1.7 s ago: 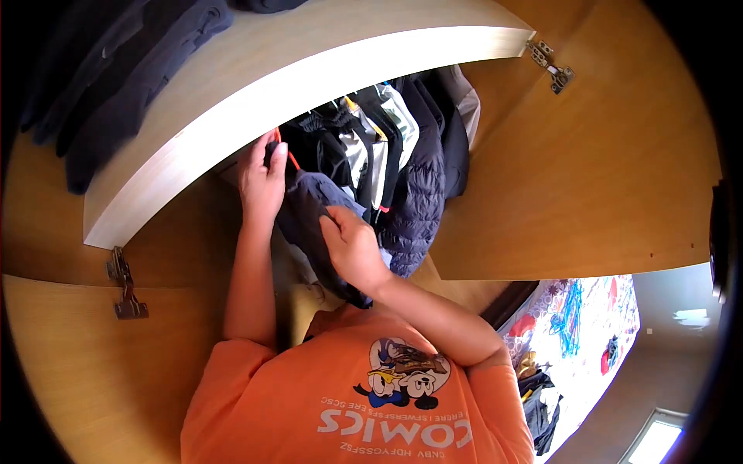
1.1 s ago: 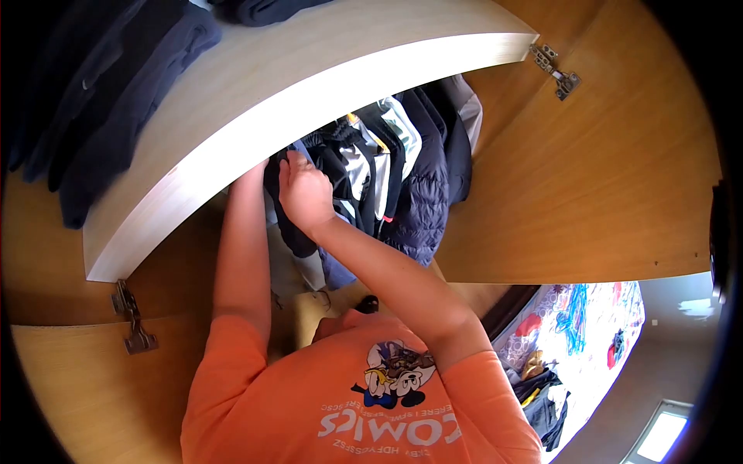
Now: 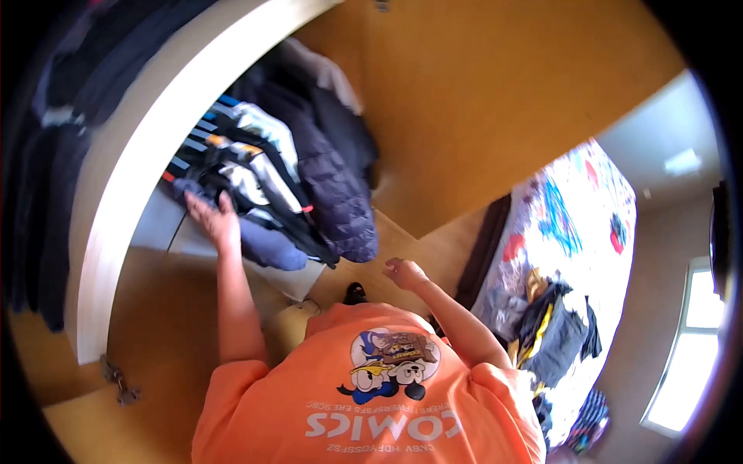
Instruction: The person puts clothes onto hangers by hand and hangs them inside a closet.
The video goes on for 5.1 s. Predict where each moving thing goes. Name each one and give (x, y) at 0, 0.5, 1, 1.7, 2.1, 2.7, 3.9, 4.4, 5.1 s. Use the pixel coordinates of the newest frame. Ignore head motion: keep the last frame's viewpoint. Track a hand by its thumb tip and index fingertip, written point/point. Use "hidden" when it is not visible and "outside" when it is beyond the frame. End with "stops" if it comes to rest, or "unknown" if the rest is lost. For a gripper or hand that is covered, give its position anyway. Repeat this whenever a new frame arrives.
black garment with small logo: (561, 342) (561, 342) (561, 342) (561, 342) (596, 324) (586, 324) (599, 319) (625, 323) (664, 364)
blue hanger: hidden hidden hidden hidden hidden hidden (585, 227) (615, 231) (617, 326)
left hand: (221, 193)/(186, 192) (387, 275)/(385, 250) (463, 318)/(469, 301) (513, 285)/(515, 278) (552, 249)/(553, 246) (557, 230)/(557, 229) (586, 229)/(584, 228) (614, 233)/(610, 233) (603, 343)/(611, 328)
right hand: (382, 272)/(387, 264) (462, 316)/(463, 313) (507, 347)/(504, 349) (539, 346)/(542, 348) (547, 345)/(545, 347) (537, 343)/(540, 341) (549, 347)/(551, 347) (580, 357)/(576, 356) (633, 388)/(634, 376)

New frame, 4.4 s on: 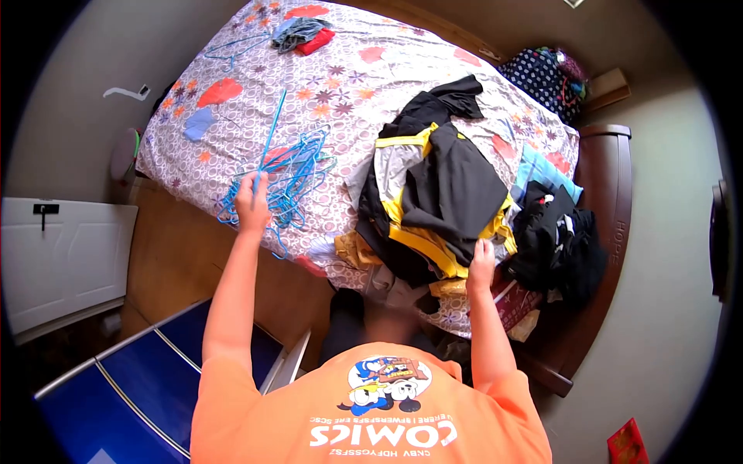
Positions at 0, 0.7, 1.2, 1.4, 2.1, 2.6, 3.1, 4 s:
black garment with small logo: (453, 191) (480, 332) (463, 396) (448, 409) (365, 452) (367, 456) (393, 422) (376, 440)
blue hanger: (260, 168) (441, 340) (430, 388) (394, 420) outside outside outside (440, 431)
left hand: (263, 175)/(264, 179) (453, 386)/(439, 347) (449, 422)/(424, 395) (414, 433)/(398, 435) outside outside outside/(374, 461) outside
right hand: (479, 241)/(476, 241) (586, 350)/(566, 357) (548, 461)/(512, 462) outside outside outside outside (466, 427)/(466, 425)

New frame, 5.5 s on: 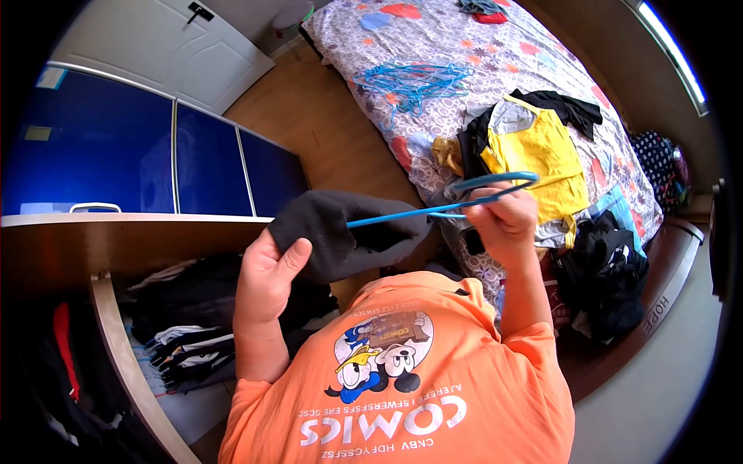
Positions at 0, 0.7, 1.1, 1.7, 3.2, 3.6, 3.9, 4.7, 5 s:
black garment with small logo: (348, 238) (343, 245) (349, 250) (362, 231) (379, 212) (369, 222) (371, 217) (349, 234) (344, 240)
blue hanger: (435, 211) (369, 198) (375, 231) (310, 223) (341, 221) (304, 211) (311, 225) (303, 221) (303, 225)
left hand: (305, 242)/(309, 212) (289, 250)/(280, 215) (292, 265)/(283, 229) (245, 261)/(241, 238) (277, 255)/(269, 239) (256, 252)/(252, 236) (262, 252)/(257, 233) (250, 254)/(247, 232) (253, 250)/(255, 231)
right hand: (459, 208)/(474, 210) (402, 200)/(406, 199) (381, 198)/(377, 197) (479, 165)/(456, 143) (458, 172)/(454, 131) (465, 176)/(458, 145) (470, 177)/(468, 141) (456, 185)/(451, 167) (440, 201)/(447, 187)

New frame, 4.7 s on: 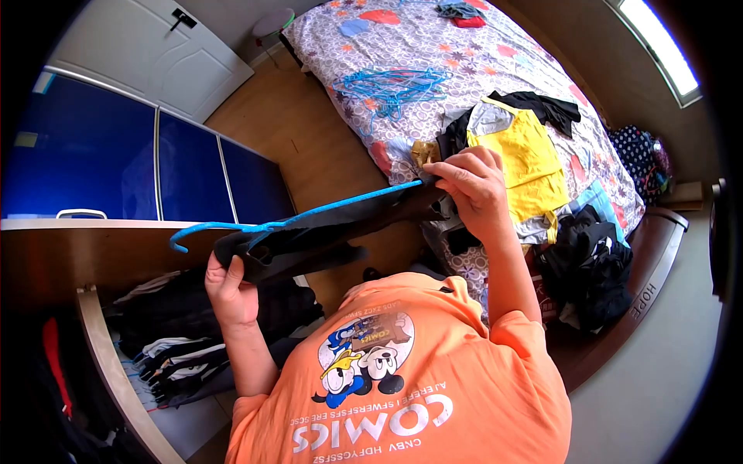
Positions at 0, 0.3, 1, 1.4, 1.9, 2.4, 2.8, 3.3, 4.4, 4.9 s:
black garment with small logo: (337, 234) (331, 240) (331, 238) (333, 239) (334, 243) (335, 242) (330, 241) (319, 239) (321, 223) (320, 239)
blue hanger: (290, 223) (291, 227) (313, 207) (310, 219) (305, 223) (305, 226) (324, 220) (293, 213) (297, 198) (288, 228)
left hand: (238, 258)/(234, 237) (241, 254)/(242, 235) (218, 252)/(210, 238) (230, 252)/(223, 240) (246, 259)/(242, 249) (247, 268)/(240, 258) (258, 263)/(254, 250) (242, 256)/(233, 244) (239, 249)/(216, 235) (234, 268)/(232, 266)
right hand: (439, 182)/(434, 166) (424, 199)/(431, 185) (448, 190)/(457, 181) (444, 197)/(451, 187) (432, 193)/(434, 180) (428, 179)/(453, 171) (412, 176)/(417, 170) (409, 185)/(414, 170) (416, 180)/(423, 166) (412, 182)/(408, 173)

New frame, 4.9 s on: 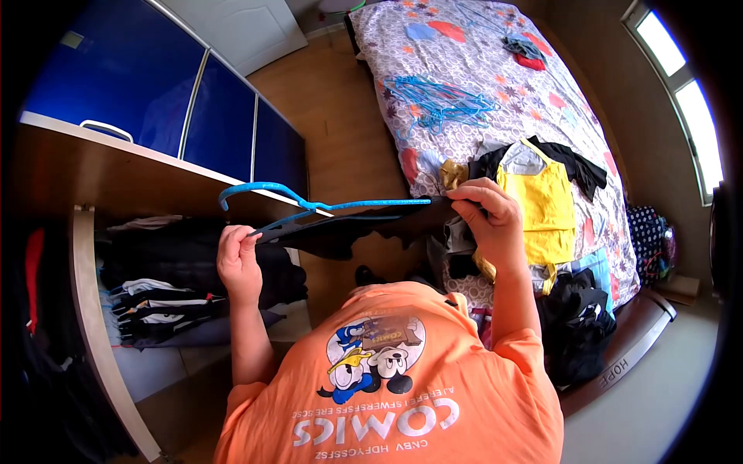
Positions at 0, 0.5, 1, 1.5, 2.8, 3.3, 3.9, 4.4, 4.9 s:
black garment with small logo: (354, 231) (352, 243) (347, 260) (344, 262) (255, 337) (234, 362) (203, 354) (193, 343) (198, 337)
blue hanger: (325, 210) (300, 228) (291, 259) (287, 264) (172, 368) (160, 381) (152, 368) (147, 353) (144, 340)
left hand: (253, 232)/(252, 229) (239, 263)/(237, 259) (231, 309)/(222, 302) (230, 331)/(227, 323) (175, 392)/(166, 391) (153, 376)/(149, 374) (124, 363)/(121, 363) (118, 348)/(115, 350) (132, 338)/(127, 341)
right hand: (456, 204)/(456, 195) (449, 214)/(458, 192) (429, 206)/(429, 195) (403, 202)/(393, 193) (217, 339)/(221, 338) (190, 382)/(193, 377) (194, 369)/(197, 367) (197, 360)/(199, 357) (207, 355)/(209, 353)

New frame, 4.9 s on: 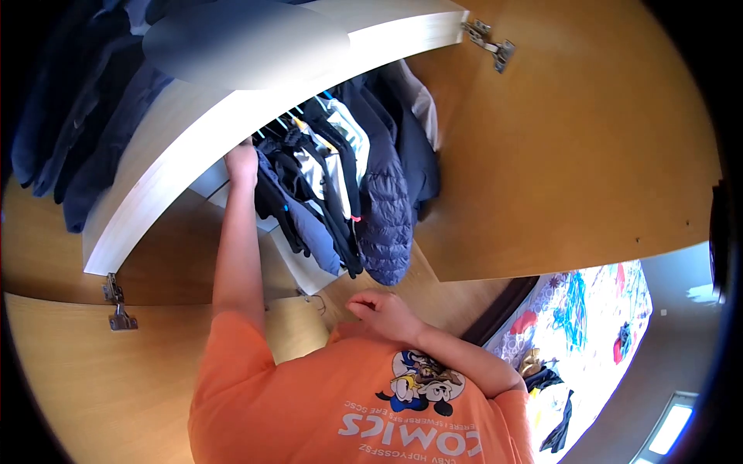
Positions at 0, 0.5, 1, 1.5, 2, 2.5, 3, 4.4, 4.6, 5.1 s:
black garment with small logo: (276, 205) (279, 222) (279, 222) hidden hidden hidden hidden hidden hidden hidden
yellow top with gray lining: (548, 428) (548, 428) (548, 428) (555, 436) (575, 420) (604, 400) (587, 400) outside outside outside
pale gray hanger: hidden hidden hidden hidden hidden hidden (565, 319) (577, 429) (559, 439) (568, 426)
left hand: (250, 133)/(238, 125) (453, 347)/(462, 341) (477, 395)/(486, 385) (507, 393)/(513, 384) (550, 346)/(551, 342) (558, 339)/(563, 338) (560, 336)/(558, 334) (580, 423)/(583, 426) (565, 431)/(568, 435) (577, 408)/(584, 407)
right hand: (354, 307)/(351, 303) (446, 340)/(441, 335) (498, 398)/(494, 398) (496, 423)/(501, 421) (517, 423)/(514, 426) (539, 395)/(535, 391) (525, 395)/(519, 394) (548, 455)/(545, 450) (555, 462)/(555, 455) (553, 436)/(551, 435)

